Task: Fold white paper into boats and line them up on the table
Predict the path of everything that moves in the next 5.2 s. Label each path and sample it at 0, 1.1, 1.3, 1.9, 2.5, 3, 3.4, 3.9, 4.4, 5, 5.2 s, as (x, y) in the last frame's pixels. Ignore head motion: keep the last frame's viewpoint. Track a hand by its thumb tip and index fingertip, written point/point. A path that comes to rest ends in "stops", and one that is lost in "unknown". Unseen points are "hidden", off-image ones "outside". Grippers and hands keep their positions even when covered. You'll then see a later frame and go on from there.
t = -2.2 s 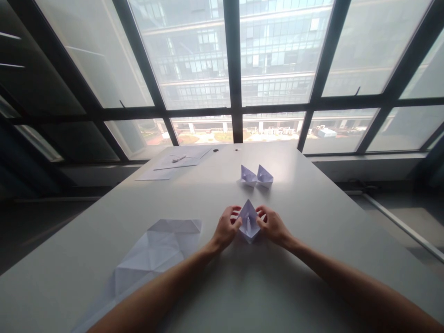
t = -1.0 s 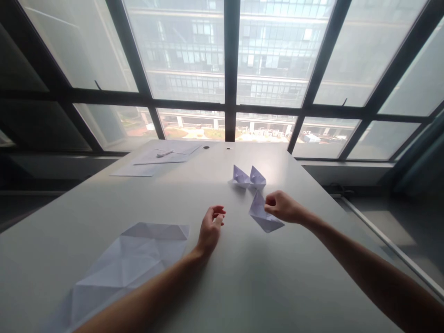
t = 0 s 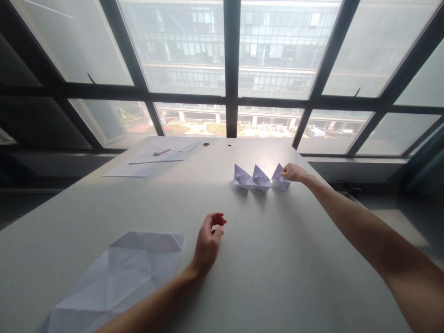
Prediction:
creased white paper sheet: (119, 279) (194, 265) (213, 240) (247, 258) (248, 260) (247, 258) (246, 256) (247, 256) (247, 253) (246, 249) (245, 245)
left hand: (221, 226)/(222, 216) (231, 189)/(233, 187) (211, 238)/(219, 224) (242, 264)/(249, 238) (243, 266)/(241, 226) unknown
right hand: (282, 176)/(284, 178) (212, 273)/(206, 257) (219, 273)/(215, 270) (255, 255)/(249, 231) (254, 259)/(250, 227) unknown

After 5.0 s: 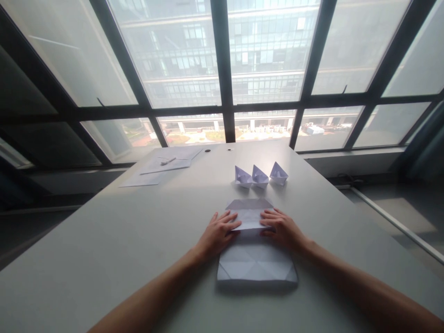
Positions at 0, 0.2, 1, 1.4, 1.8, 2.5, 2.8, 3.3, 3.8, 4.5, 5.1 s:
creased white paper sheet: (253, 242) (251, 239) (255, 234) (258, 226) (260, 224) (251, 237) (251, 238) (251, 238) (252, 238) (253, 241) (253, 241)
left hand: (238, 232)/(243, 224) (238, 229)/(240, 230) (239, 230)/(246, 217) (242, 232)/(247, 218) (247, 243)/(250, 223) (247, 239)/(249, 226) (251, 251)/(252, 220) stops
right hand: (260, 233)/(257, 225) (261, 230)/(263, 227) (269, 213)/(272, 198) (276, 210)/(276, 199) (279, 208)/(276, 197) (259, 231)/(253, 221) (252, 241)/(248, 218) (254, 237)/(254, 214) (256, 233)/(251, 213) (255, 236)/(255, 214) (253, 242)/(249, 220)

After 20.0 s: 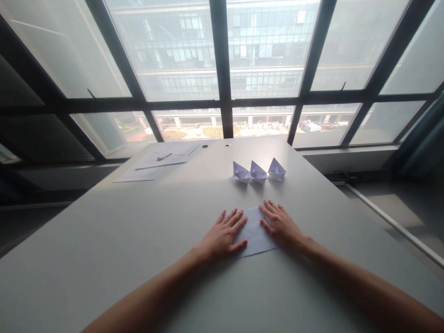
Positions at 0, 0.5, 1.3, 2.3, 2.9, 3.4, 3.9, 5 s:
creased white paper sheet: (254, 231) (256, 230) (257, 230) (253, 229) (244, 240) (248, 240) stops
left hand: (247, 243)/(249, 219) (244, 239)/(252, 226) (244, 239)/(252, 226) (244, 230)/(245, 217) (240, 230)/(244, 215) (249, 249)/(250, 217) (249, 254)/(250, 218) (250, 254)/(249, 217)
right hand: (262, 221)/(259, 206) (271, 207)/(270, 195) (273, 202)/(270, 194) (273, 204)/(261, 200) (255, 250)/(244, 246) (254, 245)/(246, 217) stops

